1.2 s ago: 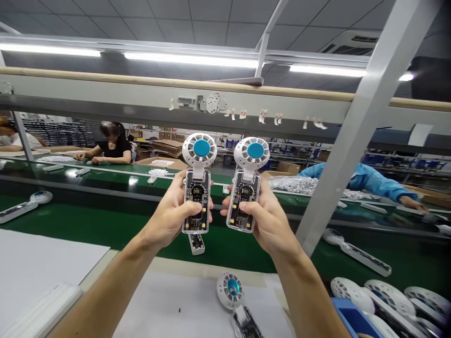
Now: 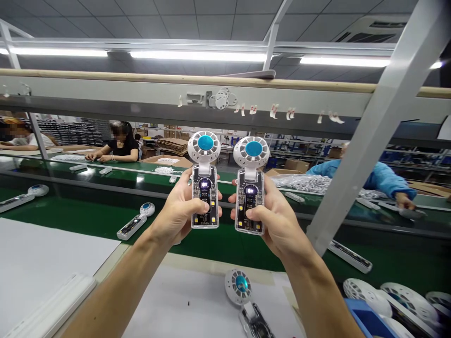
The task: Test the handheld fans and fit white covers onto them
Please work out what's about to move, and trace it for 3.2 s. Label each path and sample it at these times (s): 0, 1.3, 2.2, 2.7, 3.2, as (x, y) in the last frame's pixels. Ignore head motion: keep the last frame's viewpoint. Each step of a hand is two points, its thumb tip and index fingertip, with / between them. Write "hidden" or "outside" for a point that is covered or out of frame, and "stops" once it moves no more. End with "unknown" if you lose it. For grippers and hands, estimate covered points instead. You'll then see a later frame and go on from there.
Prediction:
white handheld fan with exposed circuit board: (204, 182) (204, 183) (202, 184) (178, 191) (168, 185)
white handheld fan with exposed circuit board: (251, 185) (250, 188) (252, 185) (278, 196) (317, 214)
left hand: (214, 206)/(207, 172) (215, 199)/(207, 173) (216, 193)/(207, 176) (192, 187)/(176, 179) (189, 180)/(183, 181)
right hand: (245, 209)/(245, 169) (242, 203)/(241, 173) (244, 199)/(250, 168) unknown

